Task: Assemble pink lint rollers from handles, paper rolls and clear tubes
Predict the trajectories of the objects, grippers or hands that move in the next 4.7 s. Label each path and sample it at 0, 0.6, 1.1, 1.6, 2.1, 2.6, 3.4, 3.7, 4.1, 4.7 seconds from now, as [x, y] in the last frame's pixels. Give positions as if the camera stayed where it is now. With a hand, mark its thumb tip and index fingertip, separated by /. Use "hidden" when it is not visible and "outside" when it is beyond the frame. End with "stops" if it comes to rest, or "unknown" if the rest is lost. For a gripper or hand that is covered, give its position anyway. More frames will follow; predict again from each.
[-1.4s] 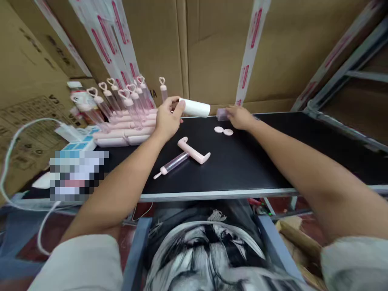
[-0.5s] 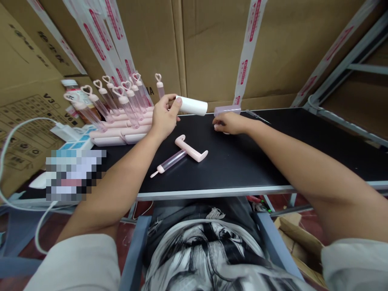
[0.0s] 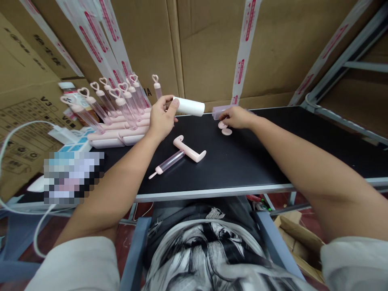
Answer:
white paper roll: [190, 107] [190, 107] [190, 107] [191, 106] [200, 116] [250, 87] [245, 104] [245, 104] [243, 105] [245, 102]
pink round end cap: [227, 132] hidden hidden [234, 122] [232, 122] [232, 122] [232, 122] [232, 122] [232, 122] [228, 121]
left hand: [178, 98]/[175, 99] [177, 98]/[175, 99] [178, 98]/[176, 99] [178, 98]/[176, 99] [192, 110]/[188, 104] [196, 117]/[195, 110] [195, 120]/[195, 120] [195, 119]/[195, 120] [194, 119]/[194, 121] [193, 121]/[191, 125]
right hand: [224, 124]/[219, 122] [223, 137]/[225, 130] [219, 131]/[226, 127] [234, 122]/[232, 121] [214, 112]/[213, 111] [242, 96]/[248, 90] [240, 110]/[245, 103] [240, 111]/[245, 103] [247, 98]/[248, 97] [231, 123]/[230, 125]

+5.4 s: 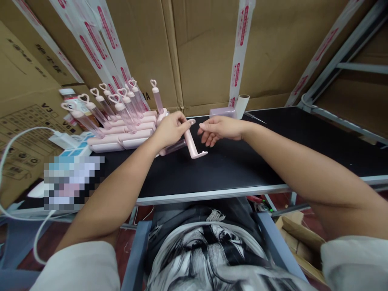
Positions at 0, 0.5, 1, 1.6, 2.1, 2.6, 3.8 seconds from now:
pink roller bracket: [191, 143] [197, 135] [201, 120] [218, 93] [218, 117] [218, 118] [222, 120]
clear handle tube: [175, 147] hidden hidden [176, 117] [183, 122] stops
left hand: [195, 124]/[184, 128] [194, 121]/[198, 128] [207, 128]/[200, 117] [200, 115]/[187, 115] [199, 119]/[188, 128] stops
right hand: [196, 129]/[199, 134] [195, 133]/[191, 134] [195, 130]/[193, 128] [210, 96]/[210, 99] [219, 118]/[224, 121] [221, 121]/[225, 124] [225, 119]/[225, 118]

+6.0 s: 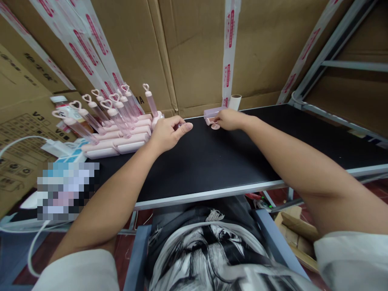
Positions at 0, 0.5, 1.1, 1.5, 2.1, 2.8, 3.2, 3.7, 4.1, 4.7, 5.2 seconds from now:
pink roller bracket: [212, 120] [212, 120] [219, 118] stops
clear handle tube: [178, 126] [184, 127] [194, 117] [204, 112] [213, 105] [207, 113] [210, 115] [205, 120] [212, 112] [228, 94] [228, 104]
pink heart-loop cap: hidden hidden hidden hidden hidden hidden hidden hidden hidden [188, 142] [191, 132]
left hand: [193, 124]/[183, 132] [189, 134]/[191, 125] [187, 129]/[186, 123] [194, 124]/[190, 127] [205, 118]/[186, 135] [201, 128]/[195, 130] [208, 130]/[205, 135] [205, 129]/[200, 137] [213, 121]/[209, 133] [197, 139]/[192, 138] [195, 132]/[195, 127]
right hand: [217, 124]/[214, 125] [216, 122]/[211, 124] [198, 109]/[209, 117] [195, 109]/[195, 114] [202, 106]/[204, 111] [192, 112]/[200, 120] [198, 119]/[205, 124] [192, 126]/[199, 128] [198, 117]/[208, 122] [219, 105]/[227, 101] [224, 117]/[227, 115]

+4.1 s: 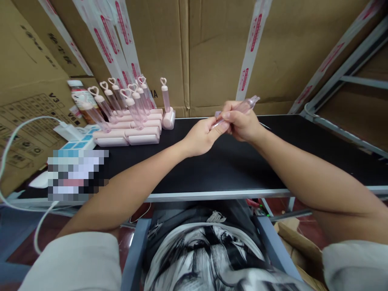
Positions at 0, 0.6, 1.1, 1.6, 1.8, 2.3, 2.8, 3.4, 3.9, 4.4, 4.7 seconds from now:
clear handle tube: [240, 109] [247, 96] [243, 106] [245, 105] [247, 104] [261, 106] [259, 112] stops
pink heart-loop cap: hidden [200, 140] [203, 130] [227, 115] hidden hidden hidden hidden hidden hidden hidden
white paper roll: [169, 120] [169, 120] [169, 120] [169, 120] [169, 120] [169, 120] [169, 120] [169, 120] [170, 120] [172, 121] [202, 102]
pink roller bracket with clear handle: [167, 108] [167, 108] [167, 108] [167, 108] [167, 108] [167, 108] [167, 108] [167, 108] [167, 108] [172, 108] [192, 93]
pink heart-loop cap: [164, 85] [164, 85] [164, 85] [164, 85] [164, 85] [164, 85] [164, 85] [164, 85] [164, 85] [177, 85] [171, 65]
left hand: [233, 120]/[224, 133] [210, 138]/[205, 136] [207, 131]/[207, 126] [228, 118]/[226, 119] [229, 118]/[228, 120] [250, 108]/[248, 110] [251, 115]/[246, 111] unknown
right hand: [220, 114]/[225, 122] [233, 107]/[242, 104] [235, 119]/[239, 118] [236, 113]/[241, 112] [237, 110]/[241, 109] [259, 97]/[264, 100] [254, 104]/[259, 104] [249, 105]/[254, 104] [264, 83]/[272, 88] [242, 78]/[244, 94] [225, 89]/[215, 107]

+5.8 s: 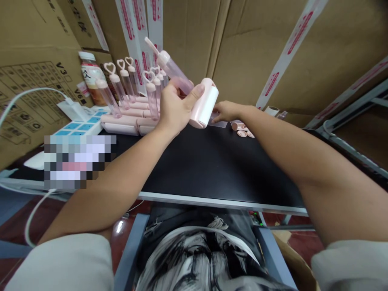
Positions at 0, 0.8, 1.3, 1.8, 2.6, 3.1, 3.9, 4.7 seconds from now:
white paper roll: [206, 104] [257, 116] [249, 123] [273, 111] [253, 119] [238, 136] [235, 139] [224, 131]
pink roller bracket with clear handle: [189, 88] [237, 112] [233, 125] [248, 122] [236, 127] [234, 134] [228, 149] [215, 152]
clear purple roller cover: [219, 124] [228, 115] stops
pink heart-loop cap: [159, 55] [202, 103] hidden hidden [191, 135] hidden hidden hidden
left hand: [207, 84]/[192, 89] [210, 100]/[197, 92] [212, 130]/[211, 125] [230, 127]/[222, 127] [191, 141]/[196, 132] [246, 135]/[232, 128] [257, 128]/[226, 125] [254, 109]/[223, 125]
right hand: [212, 124]/[208, 116] [240, 117]/[241, 112] [242, 125]/[243, 119] [262, 123]/[266, 109] [243, 130]/[245, 118] [227, 150]/[229, 134] [230, 150]/[235, 119] [223, 137]/[224, 111]

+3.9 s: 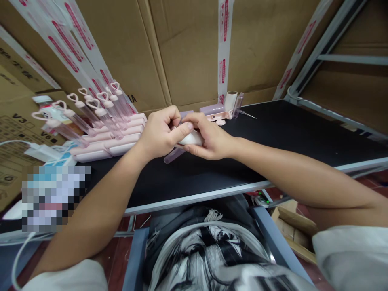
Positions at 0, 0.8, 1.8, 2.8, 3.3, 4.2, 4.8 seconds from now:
white paper roll: [191, 137] [181, 132] [195, 131] [196, 137] [202, 117] stops
pink roller bracket with clear handle: [180, 150] [173, 156] [200, 158] stops
pink round end cap: hidden hidden hidden [180, 135] [186, 133] [184, 126] [185, 127]
left hand: [196, 125]/[173, 129] [187, 109]/[177, 128] [184, 141]/[181, 140] [181, 139]/[185, 128] [189, 137]/[186, 131] [189, 127]/[179, 121] [187, 129]/[182, 124]
right hand: [186, 150]/[178, 122] [177, 140]/[172, 116] [189, 138]/[183, 122] [193, 147]/[181, 132] [200, 102]/[203, 106] [201, 100]/[204, 102] [200, 101]/[205, 108]

